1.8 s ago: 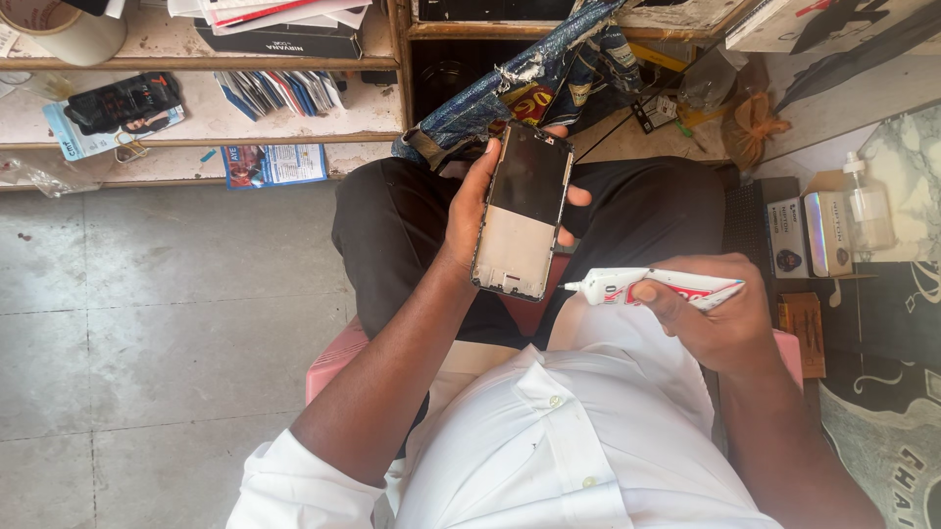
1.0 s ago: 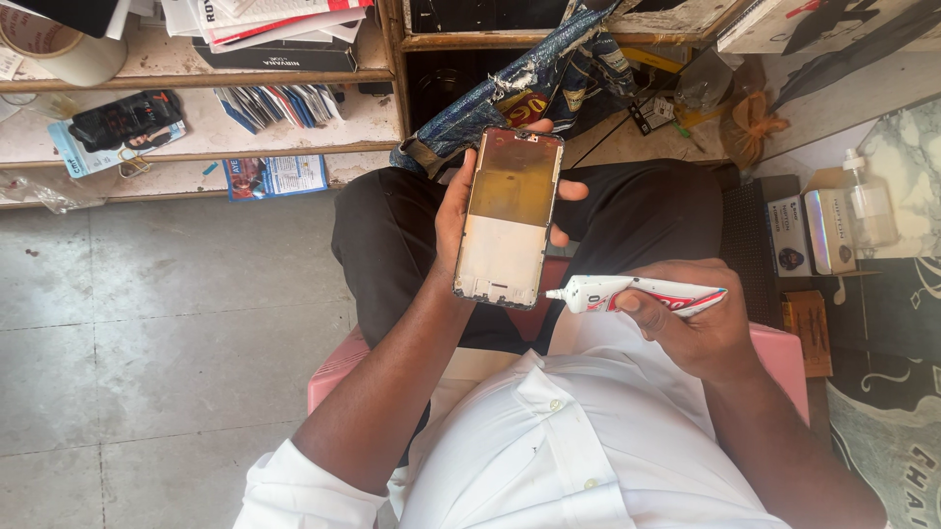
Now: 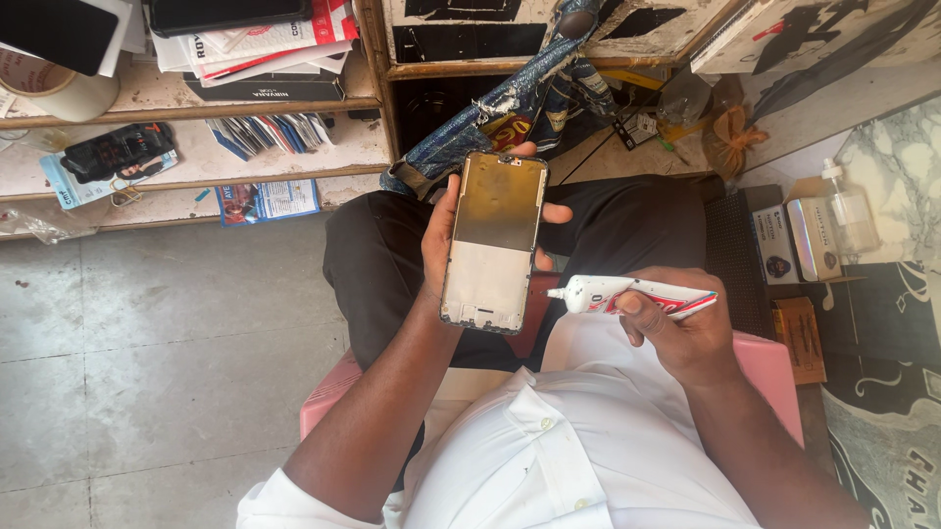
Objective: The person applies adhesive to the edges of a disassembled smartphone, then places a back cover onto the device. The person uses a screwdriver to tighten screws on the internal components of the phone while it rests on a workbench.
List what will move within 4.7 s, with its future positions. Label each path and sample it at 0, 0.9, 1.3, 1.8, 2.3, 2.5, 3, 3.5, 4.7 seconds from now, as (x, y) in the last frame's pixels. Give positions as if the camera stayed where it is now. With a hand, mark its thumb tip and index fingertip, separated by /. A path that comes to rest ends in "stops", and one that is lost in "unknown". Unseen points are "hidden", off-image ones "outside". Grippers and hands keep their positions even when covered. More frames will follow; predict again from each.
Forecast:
disassembled smartphone chassis: (494, 242) (364, 249) (378, 250) (366, 272) (371, 310) (387, 297) (409, 305) (424, 332) (436, 365)
white and red T-7000 glue tube: (635, 297) (549, 260) (576, 243) (573, 249) (559, 295) (569, 282) (578, 294) (580, 325) (491, 316)
left hand: (454, 163)/(529, 135) (310, 162)/(401, 135) (327, 166)/(415, 137) (309, 197)/(396, 170) (310, 237)/(392, 205) (315, 227)/(396, 191) (338, 239)/(433, 228) (355, 277)/(445, 264) (329, 315)/(451, 322)
right hand: (623, 293)/(608, 295) (544, 260)/(529, 259) (600, 251)/(565, 253) (608, 261)/(558, 248) (596, 310)/(544, 285) (603, 300)/(554, 277) (633, 307)/(562, 285) (625, 340)/(566, 315) (498, 340)/(486, 308)

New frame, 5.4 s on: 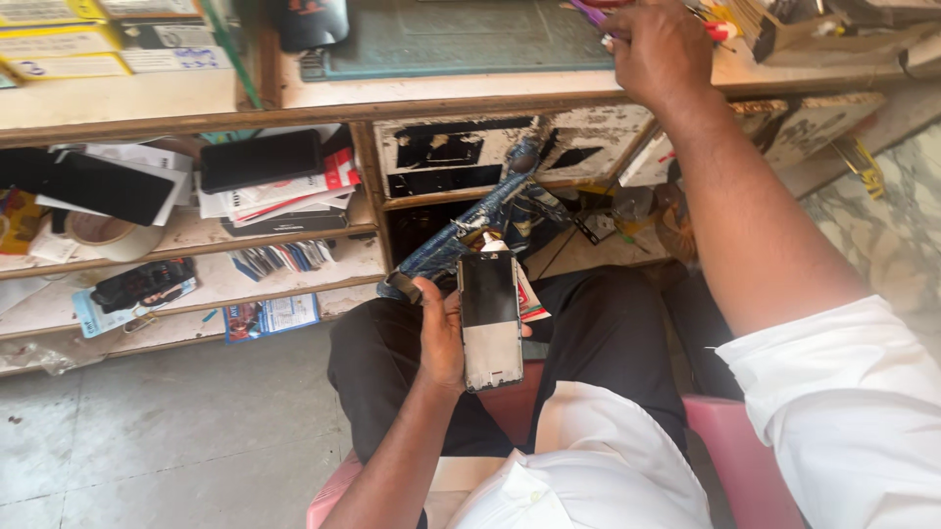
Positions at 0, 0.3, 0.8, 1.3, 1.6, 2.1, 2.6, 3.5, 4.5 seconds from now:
disassembled smartphone chassis: (490, 320) (502, 314) (501, 314) (482, 342) (489, 347) (500, 356) (508, 365) (512, 367) (485, 371)
white and red T-7000 glue tube: (523, 289) (539, 288) (542, 292) (525, 318) (533, 324) (542, 333) (548, 342) (551, 346) (530, 347)
small white glue cap: hidden (612, 25) (535, 191) (503, 230) (510, 238) (519, 249) (528, 260) (529, 285) (504, 288)
left hand: (413, 282)/(509, 279) (429, 274)/(523, 272) (432, 268)/(525, 277) (417, 293)/(507, 305) (426, 298)/(515, 310) (439, 308)/(526, 322) (448, 317)/(532, 329) (454, 320)/(535, 331) (421, 320)/(512, 331)
right hand: (607, 37)/(600, 14) (609, 31)/(611, 13) (537, 193)/(522, 189) (504, 230)/(490, 227) (511, 238)/(497, 234) (522, 246)/(507, 244) (530, 258)/(515, 255) (527, 277)/(511, 280) (492, 279)/(500, 284)

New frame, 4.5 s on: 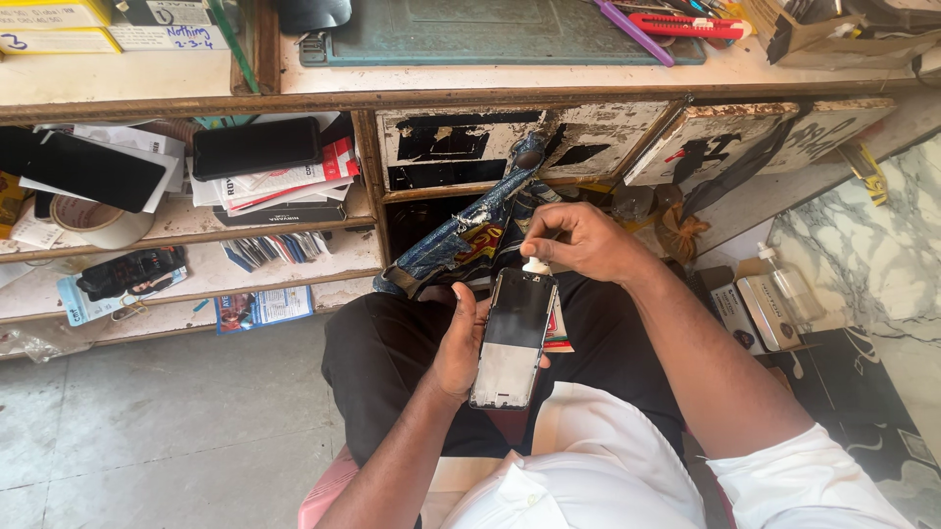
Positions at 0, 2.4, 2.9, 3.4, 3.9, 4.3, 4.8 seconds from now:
disassembled smartphone chassis: (513, 339) (431, 259) (467, 295) (467, 317) (447, 302) (451, 294) (458, 282)
white and red T-7000 glue tube: (556, 319) outside hidden hidden hidden hidden hidden
replacement phone screen with green backing: hidden hidden (668, 150) (699, 251) (609, 248) (618, 244) (590, 260)
left hand: (453, 287)/(539, 303) (362, 228)/(442, 212) (397, 252)/(484, 247) (410, 273)/(483, 265) (401, 262)/(458, 253) (407, 259)/(458, 245) (416, 268)/(451, 241)

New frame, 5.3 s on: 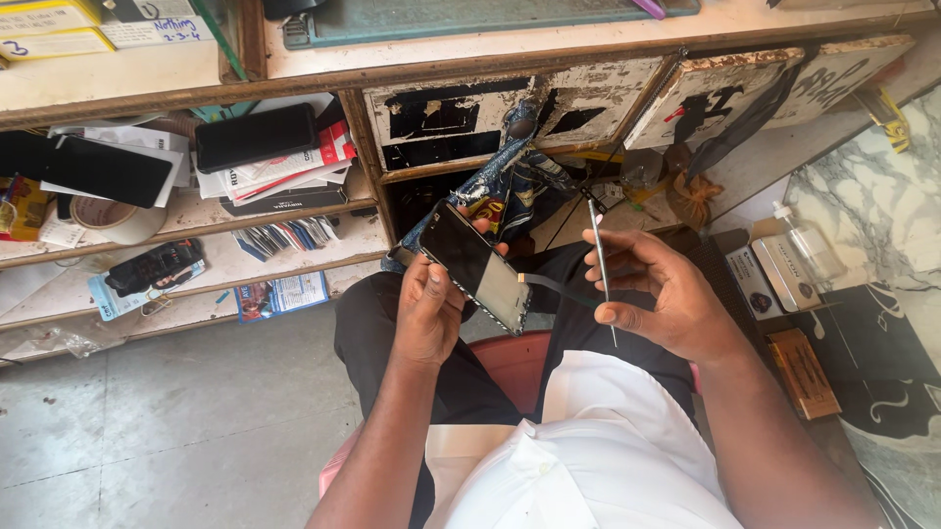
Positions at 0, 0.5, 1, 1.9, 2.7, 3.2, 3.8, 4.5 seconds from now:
disassembled smartphone chassis: (475, 269) (475, 267) (479, 267) (486, 266) (505, 280) stops
replacement phone screen with green backing: (603, 272) (583, 293) (576, 296) (569, 297) (540, 285) (537, 281) (528, 276) (521, 273)
left hand: (435, 269)/(462, 218) (444, 274)/(463, 216) (449, 280)/(470, 221) (469, 286)/(474, 214) (492, 273)/(491, 230) (485, 264)/(485, 228) (494, 262)/(496, 230) (493, 259)/(497, 229)
right hand: (599, 322)/(592, 239) (583, 342)/(575, 265) (574, 348)/(570, 268) (569, 352)/(563, 270) (541, 325)/(535, 262) (536, 315)/(535, 257) (526, 312)/(532, 253) (518, 306)/(521, 251)

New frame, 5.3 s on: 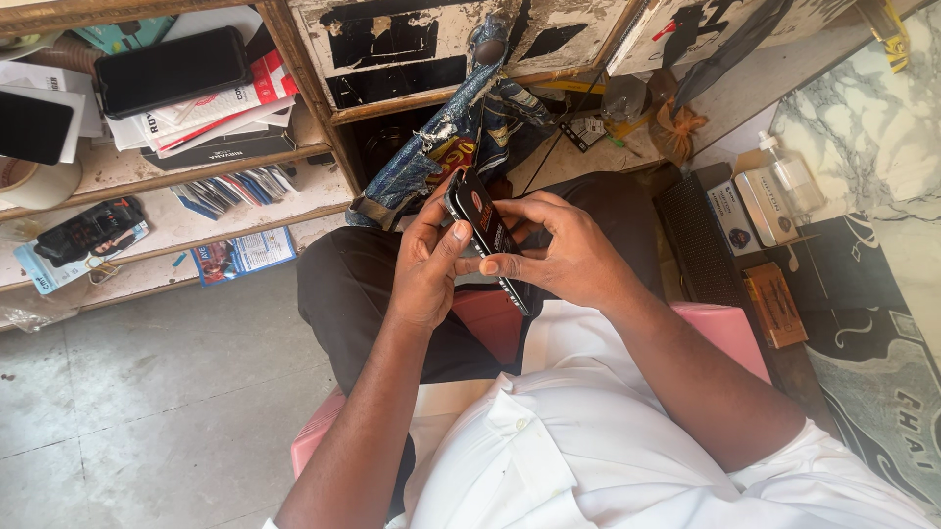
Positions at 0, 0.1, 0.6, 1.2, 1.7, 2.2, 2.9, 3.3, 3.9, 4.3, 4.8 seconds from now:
disassembled smartphone chassis: (484, 245) (484, 245) (492, 245) (492, 247) (494, 245) (472, 226) (467, 226) (471, 222) (487, 228) stops
replacement phone screen with green backing: (491, 235) (491, 235) (498, 236) (497, 239) (500, 241) (474, 220) (470, 221) (472, 216) (491, 225) stops
left hand: (466, 223)/(466, 181) (466, 223)/(464, 181) (479, 225)/(482, 189) (479, 233)/(481, 190) (475, 226)/(476, 192) (417, 195)/(450, 176) (415, 195)/(449, 185) (420, 191)/(454, 185) (470, 208)/(468, 168) (480, 235)/(483, 169) (453, 191)/(489, 169)
right hand: (486, 272)/(493, 210) (484, 274)/(492, 210) (492, 274)/(500, 209) (490, 281)/(494, 210) (498, 283)/(498, 211) (506, 300)/(502, 210) (506, 279)/(490, 234) (510, 266)/(492, 225) (510, 295)/(510, 238) (513, 291)/(515, 244) (511, 283)/(511, 245)

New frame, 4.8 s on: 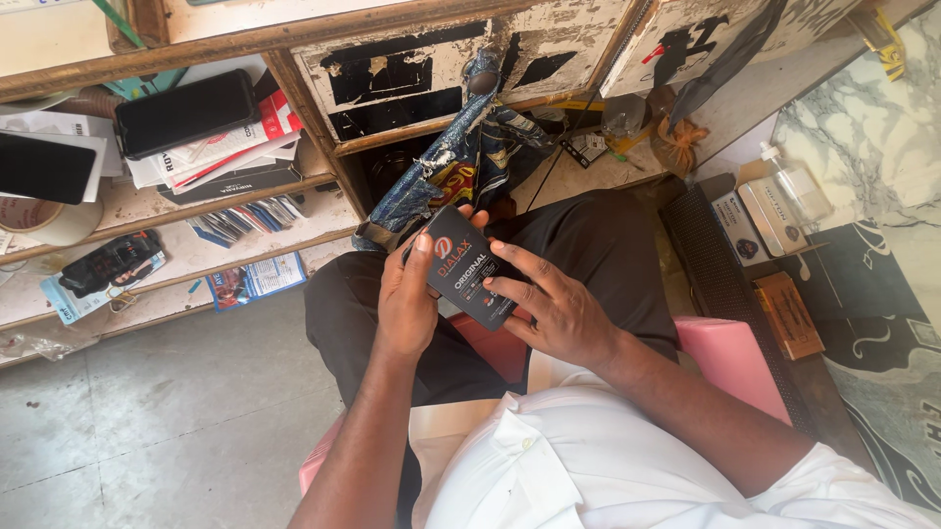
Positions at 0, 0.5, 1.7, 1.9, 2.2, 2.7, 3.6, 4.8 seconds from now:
disassembled smartphone chassis: (470, 269) (465, 269) (515, 243) (512, 245) (506, 261) (511, 291) (516, 260) (511, 268)
left hand: (425, 236)/(464, 209) (413, 228)/(451, 210) (465, 240)/(452, 221) (459, 237)/(458, 237) (453, 240)/(457, 243) (473, 257)/(472, 259) (514, 278)/(497, 227) (497, 267)/(492, 233)
right hand: (496, 318)/(491, 283) (498, 322)/(486, 279) (578, 241)/(537, 244) (579, 241)/(536, 245) (567, 266)/(522, 254) (534, 299)/(515, 297) (535, 277)/(522, 268) (519, 288)/(515, 281)

